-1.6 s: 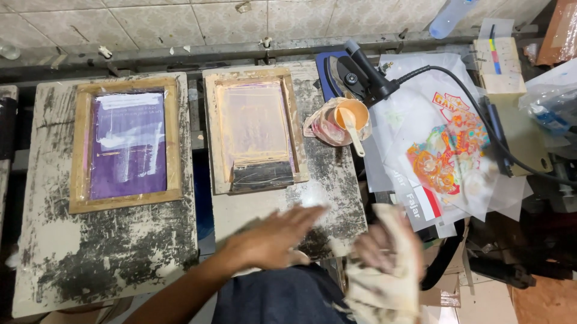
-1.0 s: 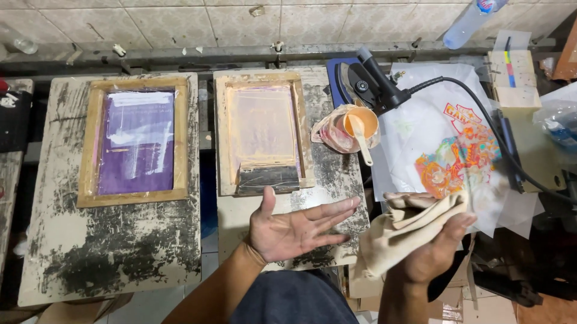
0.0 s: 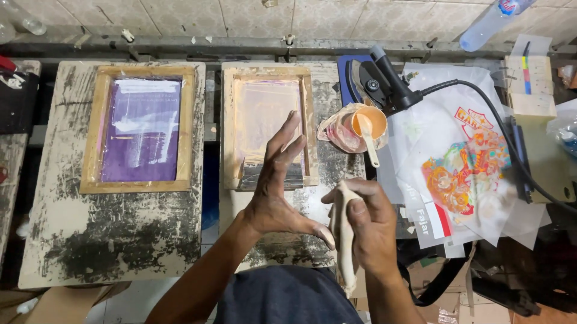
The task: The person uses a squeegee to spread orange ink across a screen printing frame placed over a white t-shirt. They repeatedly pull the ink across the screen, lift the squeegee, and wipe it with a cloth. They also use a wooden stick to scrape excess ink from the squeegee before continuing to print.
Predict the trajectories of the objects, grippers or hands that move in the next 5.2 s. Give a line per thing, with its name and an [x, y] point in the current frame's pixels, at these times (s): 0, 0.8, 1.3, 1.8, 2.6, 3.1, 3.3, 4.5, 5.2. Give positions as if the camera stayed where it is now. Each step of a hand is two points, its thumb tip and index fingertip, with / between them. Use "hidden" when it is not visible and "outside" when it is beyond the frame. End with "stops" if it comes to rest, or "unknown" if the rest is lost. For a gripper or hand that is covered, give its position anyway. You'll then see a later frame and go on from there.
cream cloth rag: [344, 236] [369, 175] [445, 192] [377, 192] [345, 200] [348, 215] [347, 215] [335, 228] [350, 231]
left hand: [335, 240]/[303, 141] [376, 167]/[323, 128] [346, 187]/[297, 174] [341, 199]/[332, 167] [328, 182]/[329, 202] [317, 210]/[315, 196] [307, 208]/[315, 195] [291, 202]/[297, 209] [298, 217]/[308, 194]
right hand: [352, 202]/[340, 184] [395, 167]/[369, 190] [525, 135]/[475, 132] [403, 157]/[368, 120] [351, 179]/[342, 185] [362, 201]/[348, 195] [361, 203]/[348, 193] [359, 206]/[352, 210] [365, 225]/[361, 195]

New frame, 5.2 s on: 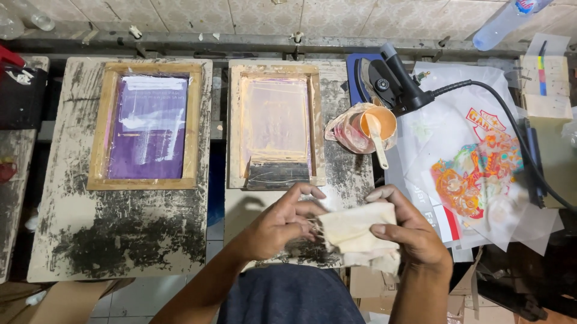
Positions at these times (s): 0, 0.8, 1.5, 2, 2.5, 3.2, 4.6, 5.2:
cream cloth rag: [359, 234] [354, 206] stops
dark-handled squeegee: [278, 174] [278, 174] [253, 155] [255, 117] [249, 113] [273, 103] [226, 75] [239, 76]
left hand: [308, 220]/[318, 197] [303, 305]/[319, 282] [269, 260]/[286, 251] unknown
right hand: [376, 229]/[372, 198] [306, 207]/[306, 191] [297, 166]/[292, 156] [295, 133]/[293, 121] [293, 127]/[289, 123] [304, 110]/[306, 104] [284, 109]/[279, 111] [269, 103]/[286, 91]

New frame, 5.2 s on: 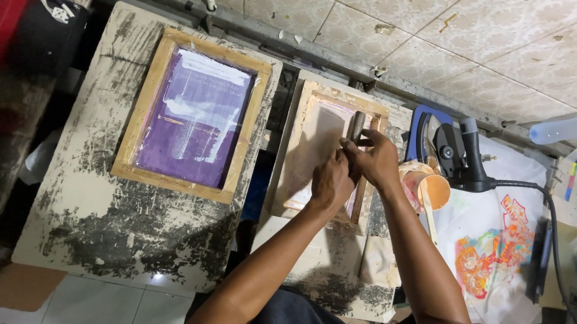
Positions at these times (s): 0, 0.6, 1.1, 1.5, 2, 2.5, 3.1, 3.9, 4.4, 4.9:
dark-handled squeegee: [354, 137] [353, 139] [341, 126] [335, 143] [333, 144] [333, 148] [352, 148] [328, 184] [334, 146] [353, 118]
left hand: [344, 174]/[341, 163] [360, 204]/[357, 193] [296, 179]/[297, 171] [300, 180]/[301, 172] [304, 178]/[305, 170] [303, 178]/[304, 173] [294, 173]/[294, 171] [286, 172]/[289, 166] [289, 172]/[290, 166] [297, 174]/[293, 166]
right hand: [341, 145]/[358, 133] [356, 143]/[364, 124] [352, 140]/[344, 123] [335, 161]/[328, 145] [332, 160]/[331, 139] [328, 164]/[323, 146] [355, 160]/[359, 147] [327, 193]/[325, 179] [332, 155]/[332, 141] [357, 130]/[359, 110]

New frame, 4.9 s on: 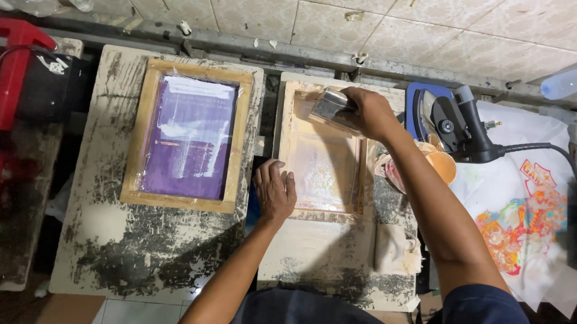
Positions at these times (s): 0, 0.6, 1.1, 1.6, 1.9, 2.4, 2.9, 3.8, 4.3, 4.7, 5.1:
dark-handled squeegee: [338, 109] [328, 112] [322, 152] [324, 155] [330, 114] [320, 150] [321, 161] [324, 140] [329, 136] [320, 144] [325, 134]
right hand: [344, 120]/[342, 100] [332, 123]/[330, 113] [332, 161]/[332, 158] [329, 163]/[326, 156] [335, 125]/[337, 120] [327, 159]/[325, 151] [325, 168]/[322, 165] [331, 150]/[331, 145] [336, 144]/[336, 141] [328, 155]/[326, 146] [330, 143]/[331, 137]

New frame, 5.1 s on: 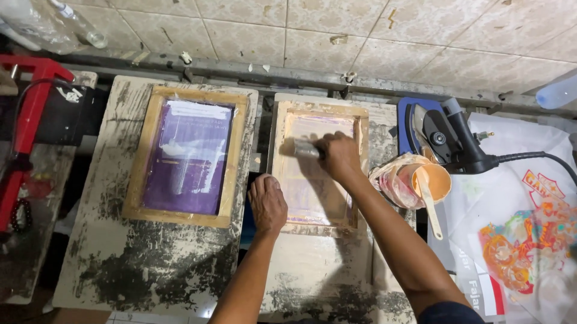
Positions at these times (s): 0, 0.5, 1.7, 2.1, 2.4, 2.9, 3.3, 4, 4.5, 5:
dark-handled squeegee: [316, 150] [322, 147] [321, 133] [316, 129] [317, 157] [315, 148] [322, 142] [317, 128] [321, 169] [318, 169]
right hand: [322, 158]/[322, 153] [329, 157]/[329, 151] [327, 142]/[325, 133] [324, 133]/[320, 126] [327, 167]/[321, 158] [319, 155]/[317, 152] [327, 150]/[324, 141] [326, 136]/[322, 127] [330, 178]/[326, 172] [326, 178]/[323, 170]

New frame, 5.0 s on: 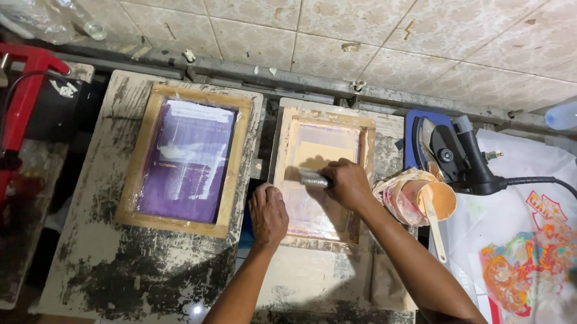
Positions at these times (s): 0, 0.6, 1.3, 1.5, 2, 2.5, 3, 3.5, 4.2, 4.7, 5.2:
dark-handled squeegee: [322, 180] [315, 193] [322, 149] [323, 139] [319, 193] [314, 186] [331, 135] [327, 168] [318, 191] [311, 170] [345, 175]
right hand: [329, 190]/[327, 181] [327, 199]/[322, 193] [333, 159]/[332, 153] [332, 147]/[329, 140] [330, 203]/[325, 194] [320, 192]/[314, 186] [337, 146]/[335, 133] [336, 181]/[339, 172] [324, 207]/[327, 202] [309, 189]/[312, 187] [342, 179]/[347, 177]

